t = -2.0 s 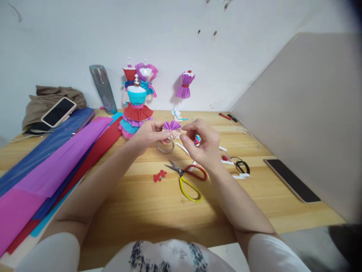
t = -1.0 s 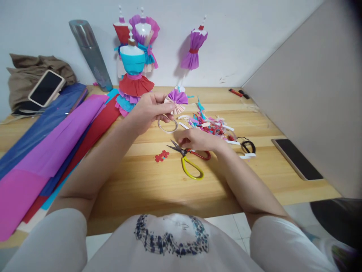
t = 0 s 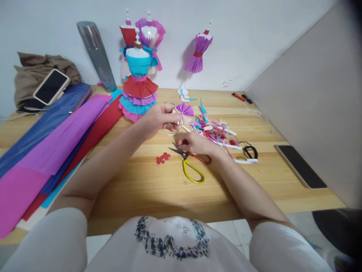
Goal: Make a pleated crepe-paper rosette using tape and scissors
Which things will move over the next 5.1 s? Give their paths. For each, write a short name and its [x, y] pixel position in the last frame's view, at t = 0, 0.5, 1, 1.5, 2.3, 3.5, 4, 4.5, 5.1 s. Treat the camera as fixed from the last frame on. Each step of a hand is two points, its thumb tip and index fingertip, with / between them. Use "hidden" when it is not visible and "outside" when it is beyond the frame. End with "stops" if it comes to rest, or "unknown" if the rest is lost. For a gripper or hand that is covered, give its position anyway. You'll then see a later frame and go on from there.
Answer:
purple and cream pleated paper rosette: [183, 114] [177, 124] [179, 111] [182, 118] [182, 115] stops
left hand: [183, 119]/[182, 120] [180, 126]/[179, 128] [180, 114]/[178, 117] [183, 121]/[182, 123] [185, 118]/[181, 122] [184, 113]/[181, 117] [184, 114]/[183, 118] [184, 115]/[183, 118] [185, 118]/[182, 120]
right hand: [182, 148]/[182, 149] [183, 147]/[183, 149] [214, 134]/[216, 137] [197, 113]/[202, 117] [191, 115]/[188, 124] [192, 114]/[188, 120] [191, 115]/[186, 120] [190, 117]/[187, 119] [189, 118]/[186, 119]

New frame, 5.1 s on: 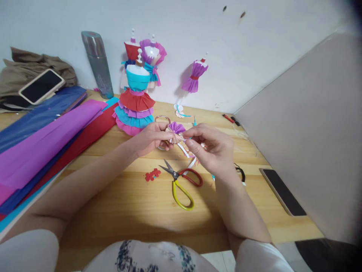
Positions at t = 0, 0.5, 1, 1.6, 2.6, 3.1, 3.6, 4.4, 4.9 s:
purple and cream pleated paper rosette: [175, 132] [175, 137] [176, 135] [175, 131] [173, 129] [170, 131] [166, 128] [162, 123] [170, 127]
left hand: [178, 137]/[176, 138] [178, 141]/[177, 142] [178, 140]/[175, 140] [178, 135]/[174, 137] [178, 135]/[175, 128] [174, 136]/[173, 130] [169, 132]/[168, 123] [166, 127]/[162, 122] [176, 132]/[174, 124]
right hand: [183, 140]/[180, 139] [183, 138]/[181, 139] [177, 143]/[178, 143] [178, 142]/[175, 141] [179, 137]/[174, 138] [178, 138]/[171, 138] [173, 141]/[166, 134] [165, 146]/[162, 123] [181, 134]/[180, 129]

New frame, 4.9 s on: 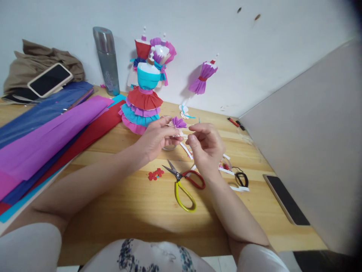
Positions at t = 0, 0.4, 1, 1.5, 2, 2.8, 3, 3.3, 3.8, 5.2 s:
purple and cream pleated paper rosette: [178, 127] [182, 130] [181, 131] [183, 131] [184, 129] [183, 131] [184, 134] [184, 135] [188, 134] [182, 133]
left hand: [184, 132]/[181, 125] [188, 136]/[185, 130] [187, 136]/[185, 131] [187, 137]/[187, 128] [191, 137]/[186, 130] [190, 138]/[185, 131] [190, 140]/[186, 130] [190, 143]/[187, 133] [181, 123]/[179, 130] [185, 130]/[180, 134]
right hand: [189, 135]/[188, 130] [190, 134]/[193, 126] [185, 137]/[183, 133] [190, 135]/[187, 138] [188, 135]/[188, 140] [188, 132]/[187, 128] [187, 130]/[190, 135] [184, 134]/[187, 136] [188, 130]/[192, 134] [191, 132]/[197, 133]

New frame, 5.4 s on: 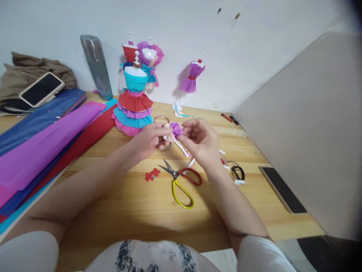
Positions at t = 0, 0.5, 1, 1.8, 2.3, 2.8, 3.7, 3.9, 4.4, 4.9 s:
purple and cream pleated paper rosette: [173, 132] [171, 132] [172, 134] [172, 136] [174, 139] [174, 140] [175, 143] [176, 142] [177, 138] [175, 133]
left hand: [175, 129]/[171, 133] [174, 129]/[170, 132] [176, 131]/[171, 135] [178, 134]/[171, 137] [178, 138]/[173, 140] [177, 140]/[172, 141] [178, 144]/[174, 144] [177, 145]/[175, 143] [180, 139]/[179, 127] [181, 134]/[172, 138]
right hand: [173, 136]/[182, 128] [178, 135]/[172, 135] [176, 136]/[177, 137] [180, 136]/[181, 140] [178, 135]/[177, 133] [177, 141]/[175, 138] [176, 140]/[177, 142] [182, 135]/[183, 137] [179, 132]/[181, 134] [177, 131]/[181, 131]

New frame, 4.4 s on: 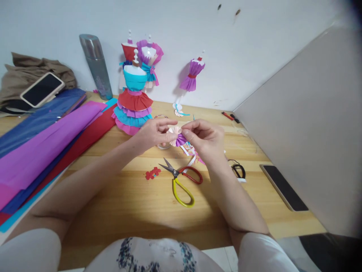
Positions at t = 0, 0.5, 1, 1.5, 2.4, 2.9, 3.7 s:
purple and cream pleated paper rosette: [177, 136] [174, 132] [180, 133] [173, 131] [172, 137] [173, 133] [172, 130]
left hand: [180, 138]/[179, 126] [181, 132]/[172, 137] [183, 132]/[176, 137] [177, 134]/[174, 136] [176, 142]/[172, 143] [178, 137]/[174, 138] [173, 141]/[171, 141]
right hand: [179, 130]/[181, 132] [177, 129]/[180, 129] [178, 127]/[184, 131] [173, 136]/[178, 132] [175, 134]/[181, 138] [177, 130]/[182, 132] [176, 129]/[182, 132]

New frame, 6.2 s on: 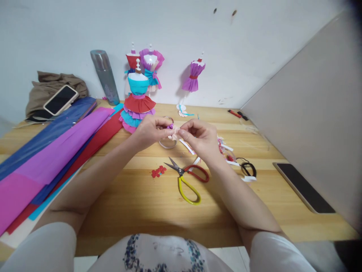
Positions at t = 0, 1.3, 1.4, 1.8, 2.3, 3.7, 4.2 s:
left hand: [178, 133]/[174, 134] [176, 139]/[182, 126] [176, 138]/[180, 126] [176, 139]/[182, 118] [183, 135]/[181, 127] [179, 142]/[177, 140] [179, 143]/[177, 143]

